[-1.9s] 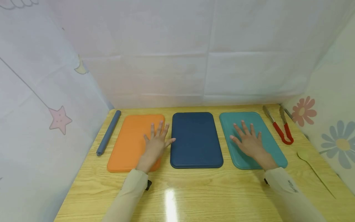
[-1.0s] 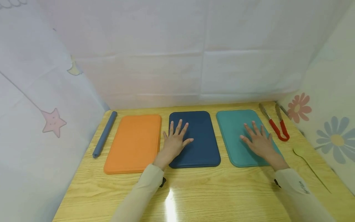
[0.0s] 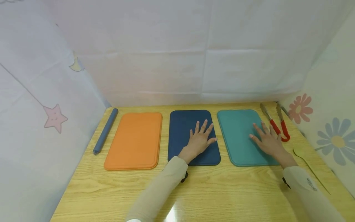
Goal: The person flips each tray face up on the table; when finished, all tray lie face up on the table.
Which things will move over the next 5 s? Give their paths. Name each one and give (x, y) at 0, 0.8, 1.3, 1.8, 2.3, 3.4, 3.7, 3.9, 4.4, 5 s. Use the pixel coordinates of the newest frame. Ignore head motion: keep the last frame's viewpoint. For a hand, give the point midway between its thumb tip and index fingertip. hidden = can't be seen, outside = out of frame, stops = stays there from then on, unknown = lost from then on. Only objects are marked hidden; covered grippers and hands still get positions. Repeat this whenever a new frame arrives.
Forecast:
left hand: (211, 132) (230, 136) (230, 140) stops

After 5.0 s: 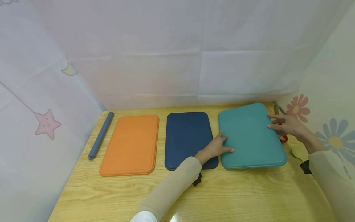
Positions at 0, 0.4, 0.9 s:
left hand: (227, 142) (230, 145) (240, 156)
right hand: (263, 120) (262, 117) (261, 112)

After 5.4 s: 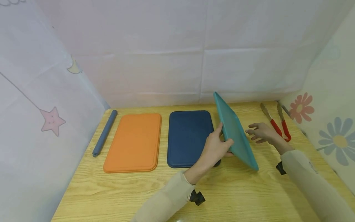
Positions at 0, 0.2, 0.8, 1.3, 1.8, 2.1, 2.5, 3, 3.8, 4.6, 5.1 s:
teal tray: (235, 131) (236, 132) (239, 134) (243, 138) (248, 141) (250, 141) stops
left hand: (222, 130) (220, 129) (219, 128) (216, 127) (218, 132) (218, 134) (221, 138) (222, 140) (219, 140) (205, 131) (177, 127)
right hand: (243, 128) (243, 131) (245, 136) (254, 137) (261, 136) (263, 135) (266, 134) (266, 132) (266, 132) (250, 125) (234, 123)

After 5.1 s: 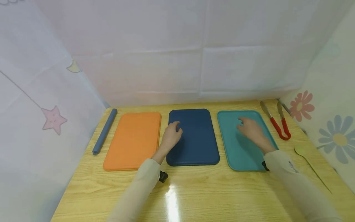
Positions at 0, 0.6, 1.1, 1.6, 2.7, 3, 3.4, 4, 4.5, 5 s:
dark blue tray: (192, 136) (192, 136) (192, 136) (192, 136) (193, 133) (193, 132) (193, 132) (192, 129) (191, 125) (192, 122)
left hand: (176, 125) (168, 132) (169, 134) (169, 136) (178, 142) (182, 151) (181, 154) (178, 154) (177, 152) (182, 149)
right hand: (233, 121) (207, 123) (202, 127) (202, 127) (206, 118) (206, 117) (205, 114) (202, 108) (199, 101) (194, 94)

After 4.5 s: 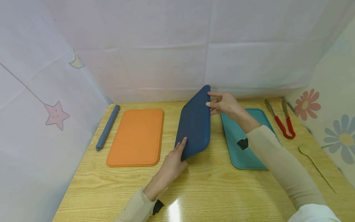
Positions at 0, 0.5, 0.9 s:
left hand: (180, 149) (185, 147) (189, 145)
right hand: (202, 98) (198, 91) (194, 91)

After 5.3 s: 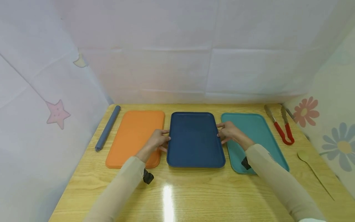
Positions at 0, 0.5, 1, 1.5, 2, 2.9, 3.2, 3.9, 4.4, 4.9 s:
left hand: (166, 134) (166, 135) (166, 135) (160, 134) (124, 131) (118, 136) stops
right hand: (213, 130) (212, 130) (212, 131) (213, 130) (195, 125) (152, 132) (151, 132) (151, 133) (154, 130) (152, 127)

